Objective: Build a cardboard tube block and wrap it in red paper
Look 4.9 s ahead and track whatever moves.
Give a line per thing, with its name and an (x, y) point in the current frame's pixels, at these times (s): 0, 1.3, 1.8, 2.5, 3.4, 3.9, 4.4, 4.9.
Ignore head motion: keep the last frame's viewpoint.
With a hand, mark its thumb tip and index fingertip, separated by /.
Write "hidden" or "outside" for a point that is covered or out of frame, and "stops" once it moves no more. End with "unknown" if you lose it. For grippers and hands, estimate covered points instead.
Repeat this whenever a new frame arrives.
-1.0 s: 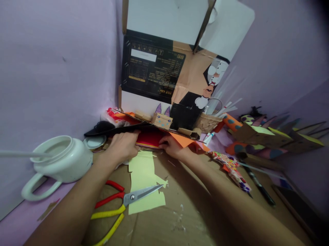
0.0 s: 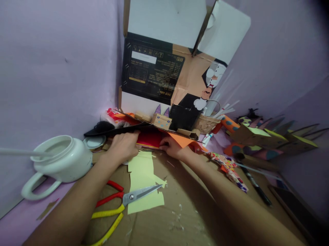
red paper sheet: (149, 139) (146, 139) (146, 139) (145, 140) (143, 141) (142, 142) (141, 142) (145, 139)
left hand: (139, 145)/(139, 134) (140, 145)/(140, 135) (139, 144)/(140, 135) (138, 143)/(140, 135) (136, 143)/(142, 138) (142, 137)/(148, 138) (152, 123)/(149, 135) (148, 137)/(153, 130)
right hand: (161, 147)/(159, 147) (153, 144)/(153, 140) (151, 147)/(150, 145) (153, 144)/(150, 145) (150, 145)/(150, 145) (143, 142)/(144, 144) (144, 142)/(146, 146) (149, 145)/(150, 150)

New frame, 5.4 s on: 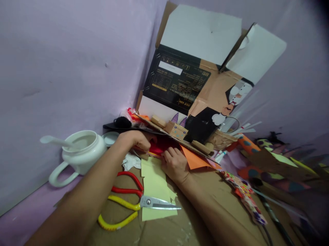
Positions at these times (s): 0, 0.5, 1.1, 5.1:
red paper sheet: (158, 146) (155, 145) (153, 143) (178, 210)
black paper sheet: (133, 127) (129, 125) (135, 119) hidden
right hand: (165, 153)/(164, 159) (166, 154)/(165, 160) (162, 158)/(159, 158) (158, 149)/(155, 149)

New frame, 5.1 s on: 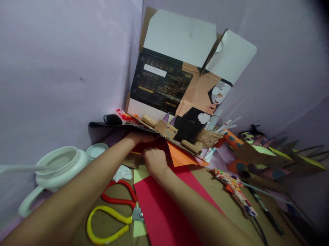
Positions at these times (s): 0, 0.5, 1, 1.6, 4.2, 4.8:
red paper sheet: (170, 212) (170, 212) outside outside outside outside
scissors with red and yellow handles: (131, 213) (131, 213) (131, 213) (121, 225) (120, 158) (120, 158)
right hand: (148, 156)/(145, 156) (148, 169)/(147, 168) (241, 232)/(232, 219) outside outside outside

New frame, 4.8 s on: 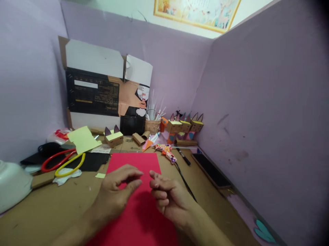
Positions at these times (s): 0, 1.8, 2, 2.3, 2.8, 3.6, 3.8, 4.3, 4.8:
red paper sheet: (136, 198) (136, 198) (133, 194) (126, 209) (131, 199) (131, 180) stops
long cardboard tube block: (186, 143) (185, 137) (182, 140) (134, 211) (141, 213) (143, 202) (141, 201) (142, 201) (142, 217)
right hand: (156, 185)/(153, 174) (190, 141)/(189, 137) (191, 149)/(187, 143) (150, 223)/(139, 211) (151, 240)/(146, 205) (163, 234)/(157, 184) (168, 228)/(170, 185) (163, 226)/(162, 186) (165, 226)/(161, 197)

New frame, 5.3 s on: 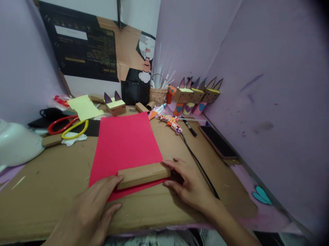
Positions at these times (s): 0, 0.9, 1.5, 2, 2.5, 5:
red paper sheet: (127, 150) (126, 147) (123, 148) (125, 147) (126, 148) (151, 159)
long cardboard tube block: (144, 176) (143, 172) (140, 169) (142, 169) (143, 170) hidden
left hand: (116, 200)/(121, 177) (111, 184)/(111, 181) (115, 182)/(107, 162) (124, 174)/(119, 161) (122, 178)/(120, 167) unknown
right hand: (165, 182)/(162, 163) (166, 172)/(161, 165) (163, 167)/(163, 166) (161, 169)/(159, 156) (162, 169)/(159, 156) (179, 169)/(173, 157)

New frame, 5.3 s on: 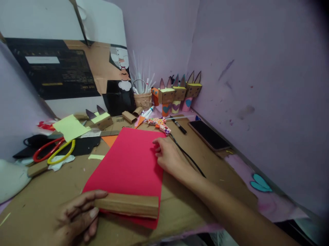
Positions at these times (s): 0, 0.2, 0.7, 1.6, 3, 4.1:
red paper sheet: (131, 171) (132, 173) (133, 162) stops
long cardboard tube block: (127, 204) (132, 214) (125, 196) (125, 182) (131, 172) (126, 192)
left hand: (102, 204)/(105, 196) (107, 203)/(110, 194) (104, 201)/(104, 187) (106, 185)/(106, 180) (102, 190)/(94, 181) (104, 201)/(105, 190)
right hand: (159, 154)/(151, 145) (156, 151)/(149, 148) (165, 168)/(159, 170) (144, 186)/(149, 188) (153, 166)/(169, 174) outside/(157, 229)

